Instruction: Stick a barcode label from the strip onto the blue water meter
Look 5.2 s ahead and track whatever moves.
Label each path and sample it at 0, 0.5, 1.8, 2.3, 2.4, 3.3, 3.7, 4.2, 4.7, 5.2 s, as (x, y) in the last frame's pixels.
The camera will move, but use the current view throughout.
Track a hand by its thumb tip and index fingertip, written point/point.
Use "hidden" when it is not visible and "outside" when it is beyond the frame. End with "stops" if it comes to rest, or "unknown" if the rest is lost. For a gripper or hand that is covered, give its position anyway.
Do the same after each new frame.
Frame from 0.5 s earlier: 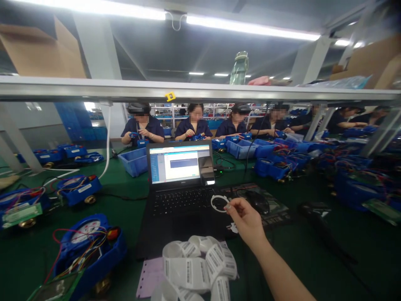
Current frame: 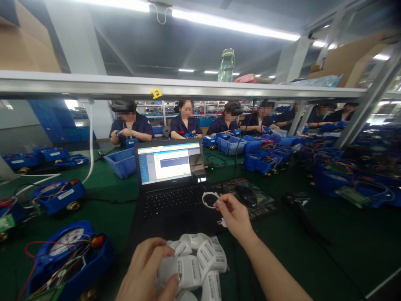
white strip of barcode labels: (189, 269) (191, 270) (184, 287) (183, 296) (183, 297) outside (183, 296) (184, 300) outside outside
right hand: (219, 201)/(218, 205) (208, 218)/(205, 223) (206, 240)/(207, 243) (202, 241)/(202, 246) (201, 241)/(202, 246) (189, 271)/(180, 264) (185, 270)/(188, 251) (201, 272)/(186, 253) (187, 295)/(169, 296) (183, 292)/(182, 298)

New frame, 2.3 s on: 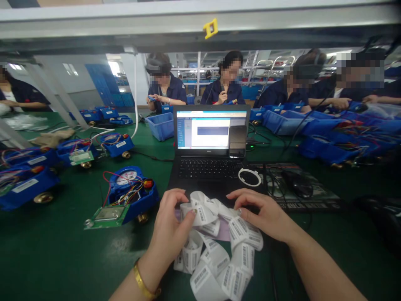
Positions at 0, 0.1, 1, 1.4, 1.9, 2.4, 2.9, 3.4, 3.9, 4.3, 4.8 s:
white strip of barcode labels: (216, 244) (216, 245) (213, 248) (217, 245) (215, 246) (214, 257) (213, 254) (208, 252) (216, 251) (220, 253) (213, 239)
left hand: (186, 212)/(185, 205) (187, 213)/(185, 213) (190, 214)/(198, 202) (207, 229)/(203, 211) (183, 218)/(185, 225) (185, 256)/(194, 251) (170, 279)/(177, 255) (177, 289)/(184, 268) (197, 216)/(197, 224) (223, 230)/(208, 221) (190, 226)/(189, 209)
right hand: (238, 209)/(237, 213) (238, 209)/(237, 213) (219, 227)/(212, 220) (218, 226)/(224, 213) (232, 233)/(220, 213) (220, 245)/(205, 240) (215, 241)/(213, 245) (214, 240)/(211, 242) (220, 229)/(218, 226) (222, 233)/(213, 221) (224, 224)/(217, 226)

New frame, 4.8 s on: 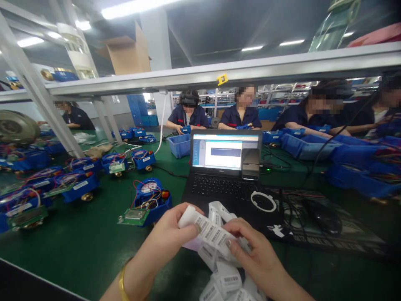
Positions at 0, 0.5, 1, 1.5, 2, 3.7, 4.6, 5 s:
blue water meter with green circuit board: (151, 201) (151, 201) (151, 201) (151, 201) (151, 201) (151, 208) (156, 207) (156, 209)
white strip of barcode labels: (218, 249) (213, 241) (217, 243) (217, 242) (210, 245) (208, 247) (220, 256) (220, 256)
small barcode label: hidden hidden (217, 235) (215, 238) (208, 240) hidden (156, 220) (155, 215)
left hand: (199, 231)/(199, 219) (197, 214)/(194, 206) (208, 224)/(202, 204) (204, 225)/(201, 206) (198, 229)/(194, 212) (120, 207)/(122, 216) (128, 194)/(130, 207) (129, 194)/(130, 205)
right hand: (230, 238)/(223, 239) (230, 236)/(225, 222) (224, 234)/(224, 234) (228, 241)/(224, 244) (224, 242)/(215, 234) (208, 231)/(213, 235) (160, 218)/(164, 222) (160, 215)/(161, 217)

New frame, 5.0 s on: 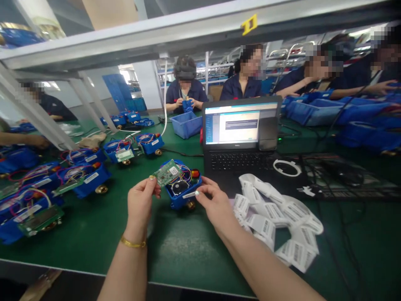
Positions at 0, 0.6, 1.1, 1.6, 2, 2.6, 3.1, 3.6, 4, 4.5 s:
right hand: (197, 193)/(196, 195) (196, 190)/(195, 192) (196, 189)/(195, 191) (191, 192)/(195, 192) (188, 194)/(196, 192) (197, 193)/(195, 195) (199, 197)/(198, 199) (201, 199)/(199, 201) (203, 199)/(201, 201) (198, 195)/(195, 197)

